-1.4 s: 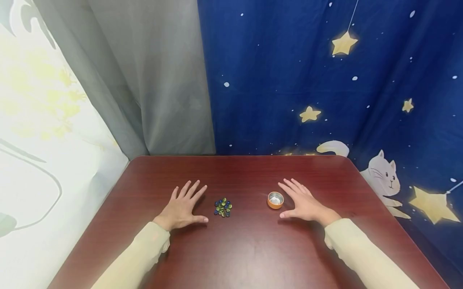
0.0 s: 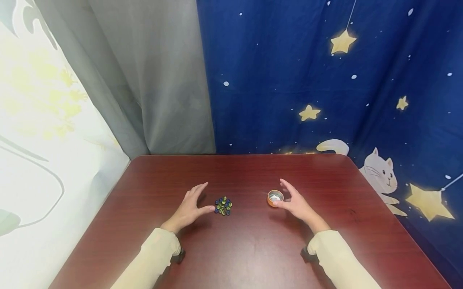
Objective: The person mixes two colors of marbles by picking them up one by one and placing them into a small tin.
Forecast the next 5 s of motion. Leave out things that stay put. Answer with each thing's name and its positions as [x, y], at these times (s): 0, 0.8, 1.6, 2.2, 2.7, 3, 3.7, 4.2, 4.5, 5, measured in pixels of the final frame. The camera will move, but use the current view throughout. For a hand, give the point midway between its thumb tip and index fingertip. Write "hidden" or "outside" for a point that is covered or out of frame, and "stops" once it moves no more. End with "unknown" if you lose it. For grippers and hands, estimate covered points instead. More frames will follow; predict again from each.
left hand: [207, 196] [207, 194] [211, 204] [211, 206] [213, 210] [213, 210] [213, 211] [213, 211] [212, 210] [211, 207]

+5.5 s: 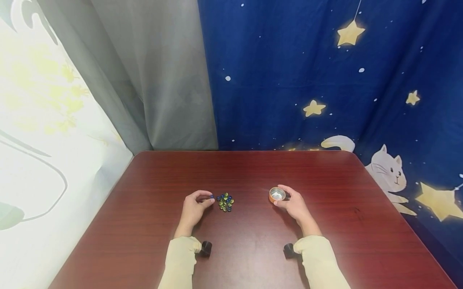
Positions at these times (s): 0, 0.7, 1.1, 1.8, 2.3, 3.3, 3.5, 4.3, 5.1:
blue glass marble: [212, 197] [213, 195] [217, 194] [227, 192] [234, 190] [244, 190] [245, 190] [253, 193] [256, 191]
left hand: [208, 198] [209, 196] [214, 196] [224, 194] [232, 191] [241, 192] [242, 192] [250, 195] [253, 193]

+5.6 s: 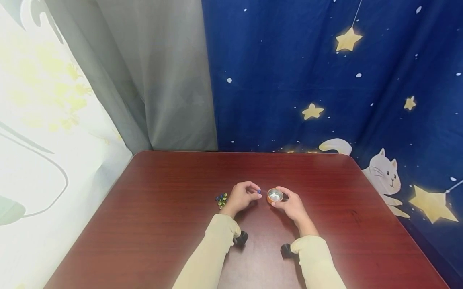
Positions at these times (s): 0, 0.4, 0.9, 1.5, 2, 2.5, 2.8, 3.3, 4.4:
blue glass marble: [259, 192] [263, 193] [265, 196] [269, 197] [270, 197] [270, 196] [274, 199] stops
left hand: [257, 194] [260, 195] [263, 198] [267, 198] [267, 198] [266, 198] [264, 193] [254, 184] [251, 186]

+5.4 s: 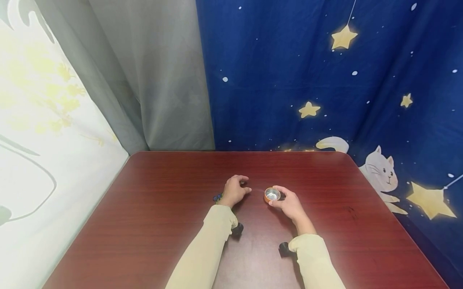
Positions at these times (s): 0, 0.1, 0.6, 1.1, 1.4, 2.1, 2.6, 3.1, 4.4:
yellow-green glass marble: [242, 183] [242, 183] [244, 181] [246, 184] [246, 184] [245, 181] [246, 182] [251, 184] [266, 191]
left hand: [246, 184] [245, 185] [243, 185] [242, 185] [243, 185] [244, 184] [245, 184] [250, 185] [263, 194]

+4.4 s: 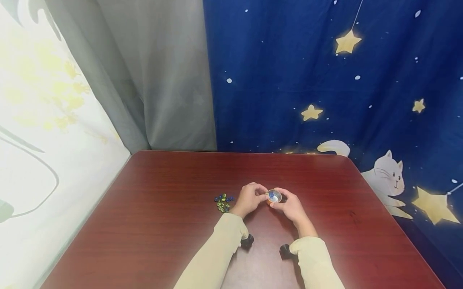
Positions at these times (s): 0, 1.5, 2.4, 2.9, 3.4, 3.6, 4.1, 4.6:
left hand: [264, 195] [265, 195] [259, 188] [251, 185] [244, 187] [240, 188] [233, 193] [232, 197]

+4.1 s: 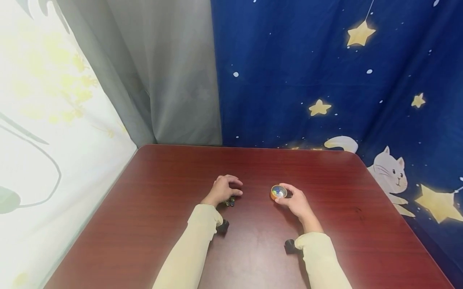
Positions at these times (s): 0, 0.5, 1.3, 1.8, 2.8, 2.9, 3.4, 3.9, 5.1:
blue glass marble: hidden hidden [237, 192] [237, 192] [240, 189] [242, 188] [247, 186] [249, 187] [258, 189]
left hand: [238, 189] [236, 192] [235, 194] [235, 194] [238, 190] [238, 189] [244, 188] [247, 188] [256, 190]

